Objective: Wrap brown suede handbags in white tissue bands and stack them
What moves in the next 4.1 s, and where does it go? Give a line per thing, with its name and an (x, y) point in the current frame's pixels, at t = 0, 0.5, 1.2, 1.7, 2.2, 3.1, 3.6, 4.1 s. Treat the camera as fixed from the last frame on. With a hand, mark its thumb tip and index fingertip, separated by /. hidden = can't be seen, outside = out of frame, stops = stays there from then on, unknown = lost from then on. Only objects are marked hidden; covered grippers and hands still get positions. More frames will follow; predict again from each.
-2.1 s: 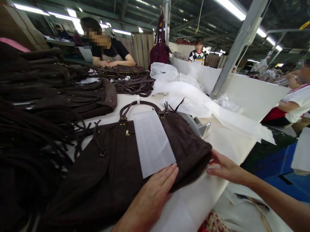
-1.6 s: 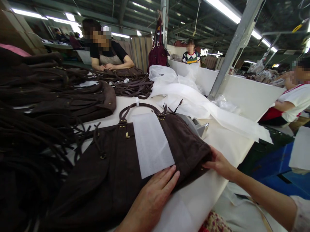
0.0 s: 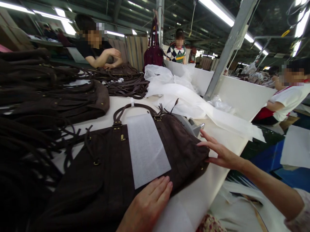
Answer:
brown suede handbag: (130, 168) (128, 169) (130, 171) (130, 172) (132, 181) (147, 181) (146, 185) (143, 180)
left hand: (162, 198)/(176, 187) (155, 209)/(172, 195) (190, 181)/(191, 175) (196, 190)/(194, 190) (197, 195)/(194, 196) outside outside outside/(125, 230)
right hand: (207, 158)/(199, 146) (212, 171)/(202, 171) (207, 170)/(197, 167) (212, 180)/(203, 179) (184, 164)/(180, 147) (185, 177)/(177, 164) (186, 182)/(178, 166) (188, 207)/(171, 203)

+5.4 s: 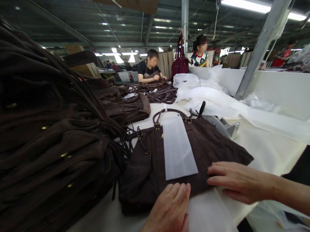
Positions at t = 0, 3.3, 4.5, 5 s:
brown suede handbag: (178, 161) (179, 165) (182, 164) (185, 167)
white tissue band: (177, 148) (184, 157) (182, 158) (185, 161)
left hand: (189, 215)/(193, 187) (177, 218)/(185, 211) (177, 210)/(177, 210) (182, 212)/(190, 207)
right hand: (224, 190)/(210, 184) (192, 166)/(191, 162) (207, 214)/(200, 208) (210, 216)/(204, 212)

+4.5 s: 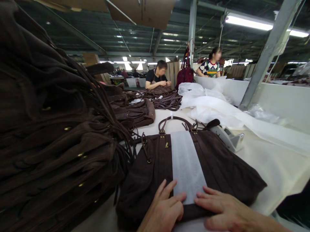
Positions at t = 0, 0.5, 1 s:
brown suede handbag: (186, 174) (190, 177) (193, 182)
white tissue band: (186, 168) (190, 171) (192, 175)
left hand: (180, 224)/(181, 224) (185, 227)/(194, 221) outside/(193, 228)
right hand: (213, 231)/(204, 225) outside/(209, 229) outside/(206, 229)

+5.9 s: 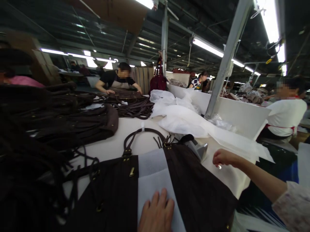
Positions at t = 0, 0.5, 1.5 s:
brown suede handbag: (153, 197) (156, 216) (156, 212)
white tissue band: (156, 187) (160, 196) (158, 193)
small piece of clear tape: (219, 166) (167, 175) (167, 172)
left hand: outside/(173, 204) outside/(177, 206) (180, 225)/(177, 199)
right hand: (217, 164)/(220, 166) (166, 177)/(168, 179) (165, 167)/(166, 156)

